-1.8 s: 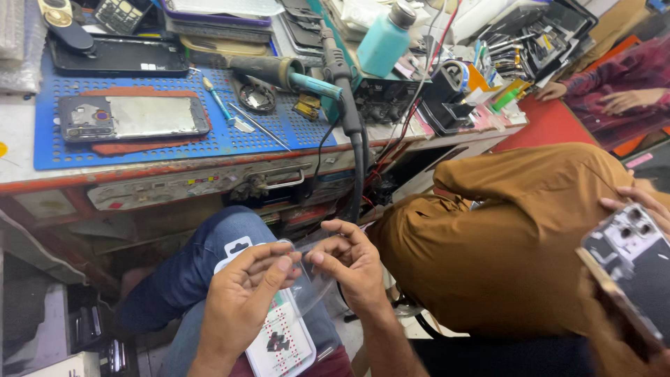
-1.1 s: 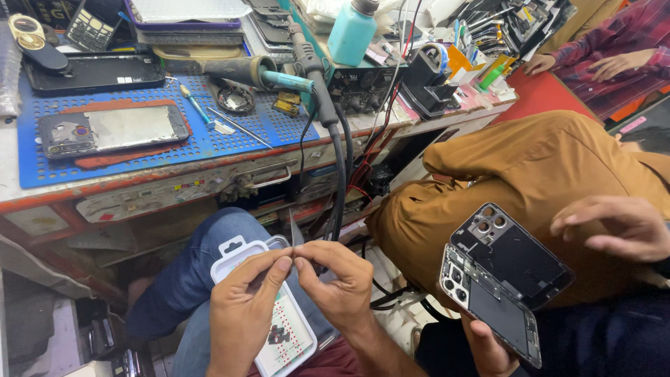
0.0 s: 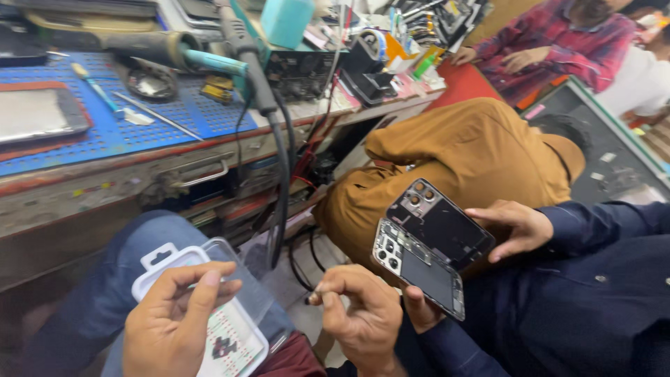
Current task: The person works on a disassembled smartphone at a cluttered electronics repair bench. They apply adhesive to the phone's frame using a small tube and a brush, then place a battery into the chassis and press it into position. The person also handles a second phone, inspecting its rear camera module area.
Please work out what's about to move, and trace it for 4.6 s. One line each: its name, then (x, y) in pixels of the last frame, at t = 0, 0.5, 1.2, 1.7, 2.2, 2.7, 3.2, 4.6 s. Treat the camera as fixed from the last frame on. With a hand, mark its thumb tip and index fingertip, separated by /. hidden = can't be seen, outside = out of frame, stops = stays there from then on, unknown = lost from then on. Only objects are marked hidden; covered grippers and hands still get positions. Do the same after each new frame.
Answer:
clear plastic sticker sheet: (249, 281) (344, 310) (371, 294) (376, 298) (384, 321) (393, 325) (361, 275) (373, 293)
left hand: (210, 281)/(218, 272) (341, 261)/(351, 272) (364, 267)/(375, 273) (370, 268)/(380, 277) (370, 270)/(380, 278) (371, 269)/(382, 276) (338, 275)/(348, 272) (353, 265)/(353, 250)
right hand: (327, 294)/(327, 289) (427, 254)/(438, 249) (426, 247)/(428, 240) (424, 258)/(427, 250) (428, 261)/(429, 253) (440, 271)/(428, 251) (376, 291)/(379, 275) (481, 243)/(475, 247)

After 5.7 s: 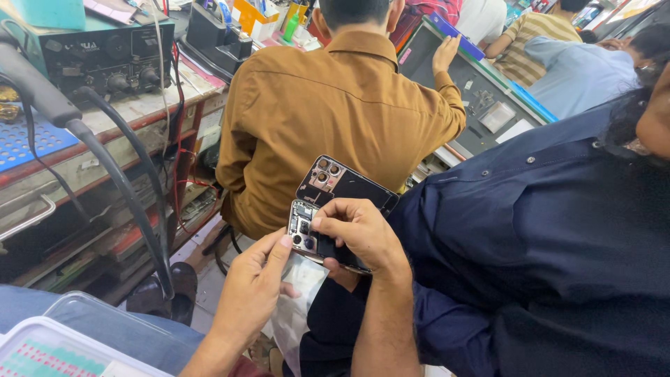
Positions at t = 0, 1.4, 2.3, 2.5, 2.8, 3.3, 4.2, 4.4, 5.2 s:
clear plastic sticker sheet: (297, 306) (292, 303) (289, 310) (280, 319) (252, 326) (262, 326) (266, 319) (266, 319) (283, 286)
left hand: (287, 240)/(305, 230) (279, 240)/(297, 229) (280, 243)/(297, 231) (269, 250)/(276, 234) (226, 298)/(227, 259) (227, 319)/(237, 303) (251, 338)/(254, 319) (254, 333)/(256, 314) (272, 239)/(282, 230)
right hand: (316, 223)/(317, 227) (300, 224)/(311, 218) (310, 232)/(320, 211) (346, 257)/(362, 231) (274, 327)/(309, 275) (288, 308)/(317, 272) (261, 325)/(270, 315) (268, 321)/(272, 316) (316, 213)/(314, 218)

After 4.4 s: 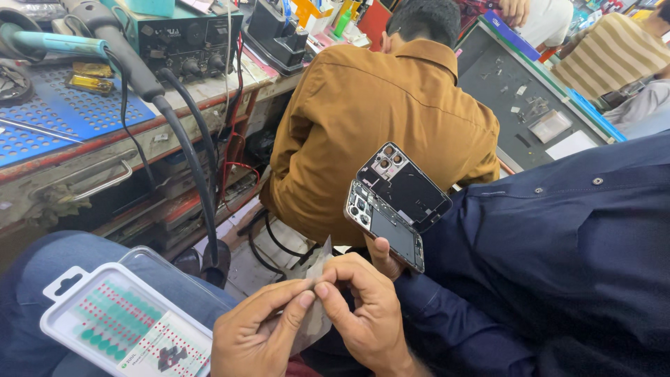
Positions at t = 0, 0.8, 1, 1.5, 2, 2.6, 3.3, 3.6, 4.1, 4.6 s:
clear plastic sticker sheet: (317, 288) (333, 260) (337, 259) (340, 277) (339, 277) (339, 278) (338, 279) (337, 281) (225, 252) (153, 319)
left hand: (305, 299)/(307, 283) (325, 215)/(333, 207) (333, 206)/(337, 215) (340, 215)/(338, 216) (337, 216)/(335, 215) (338, 216)/(336, 214) (336, 217)/(336, 217) (336, 220)/(338, 222) (205, 266)/(210, 228) outside
right hand: (319, 289)/(323, 285) (366, 194)/(363, 199) (362, 205)/(365, 208) (358, 207)/(362, 212) (353, 206)/(359, 210) (355, 201)/(371, 207) (348, 209)/(368, 214) (355, 205)/(372, 215) (254, 358)/(274, 335) (148, 311)/(158, 281)

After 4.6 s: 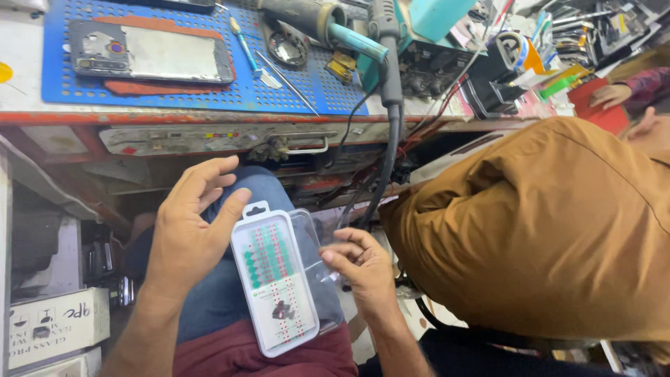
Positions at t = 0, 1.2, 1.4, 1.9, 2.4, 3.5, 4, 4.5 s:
white plastic case with green stickers: (273, 283) (244, 271) (250, 275) (248, 276) (135, 231) hidden hidden hidden
clear plastic case lid: (317, 272) (355, 254) (268, 280) (263, 281) (188, 230) hidden hidden hidden
left hand: (241, 199)/(230, 164) (218, 234)/(225, 219) (199, 225)/(223, 204) (207, 239)/(211, 202) (21, 160)/(7, 99) unknown
right hand: (329, 254)/(338, 234) (365, 264)/(361, 242) (295, 281)/(291, 261) (291, 292)/(302, 260) (255, 244)/(243, 217) unknown

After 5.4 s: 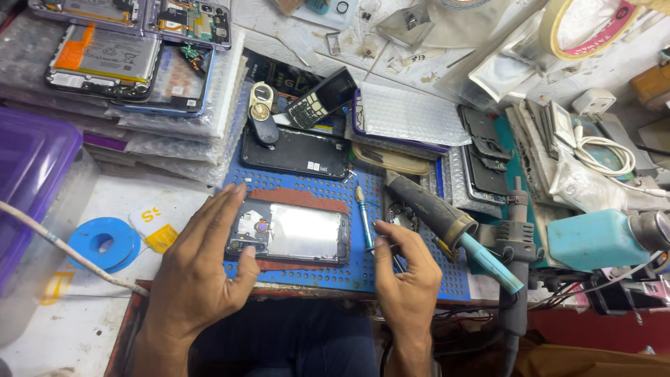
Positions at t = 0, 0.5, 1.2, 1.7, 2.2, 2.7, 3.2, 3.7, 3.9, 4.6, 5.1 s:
small teal metal screwdriver: (364, 219) (344, 218) (418, 301) (446, 284) (411, 285) (413, 288) (426, 290) (458, 280) (450, 273) (444, 284) (431, 266)
left hand: (246, 247)/(238, 191) (258, 239)/(263, 208) (365, 285)/(382, 261) (374, 272)/(368, 215) (351, 288)/(343, 269) (359, 275)/(351, 268) (361, 270)/(358, 270) (386, 237)/(390, 229) (405, 220)/(404, 211) (380, 228)/(397, 219) (375, 227)/(388, 219)
right hand: (378, 238)/(383, 221) (343, 239)/(357, 225) (419, 312)/(469, 302) (442, 285)/(495, 307) (407, 288)/(455, 293) (413, 292)/(458, 293) (426, 295)/(471, 300) (450, 280)/(493, 298) (445, 273)/(483, 287) (440, 285)/(449, 273) (431, 269)/(468, 282)

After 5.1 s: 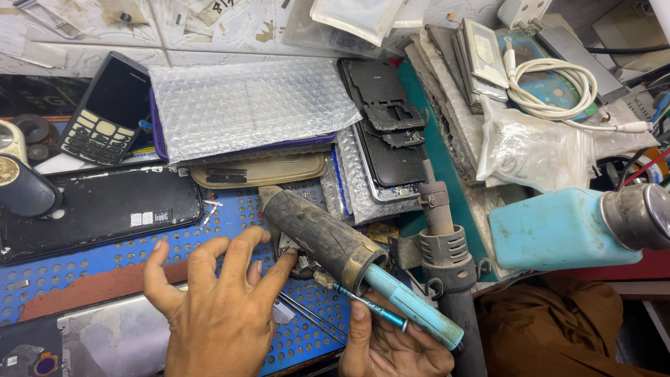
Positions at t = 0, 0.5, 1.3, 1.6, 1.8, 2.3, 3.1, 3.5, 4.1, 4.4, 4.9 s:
small teal metal screwdriver: (362, 302) (390, 320) (379, 308) (382, 307) (383, 311) (385, 308) (384, 352) outside (364, 316) (370, 319) (373, 313)
left hand: (260, 278)/(283, 258) (281, 298)/(311, 263) (275, 296)/(303, 260) (283, 293)/(305, 258) (283, 298)/(302, 253) (194, 359)/(196, 321) outside/(113, 284) outside/(109, 301) outside/(253, 265) (341, 358)/(274, 242) (330, 338)/(274, 241)
right hand: (364, 305)/(415, 315) (385, 314)/(405, 299) (366, 314)/(372, 297) (376, 312)/(379, 299) (374, 321)/(387, 298) (388, 308)/(403, 310) (392, 357)/(449, 368) outside (367, 321)/(416, 335) (375, 323)/(423, 333) (380, 314)/(427, 327)

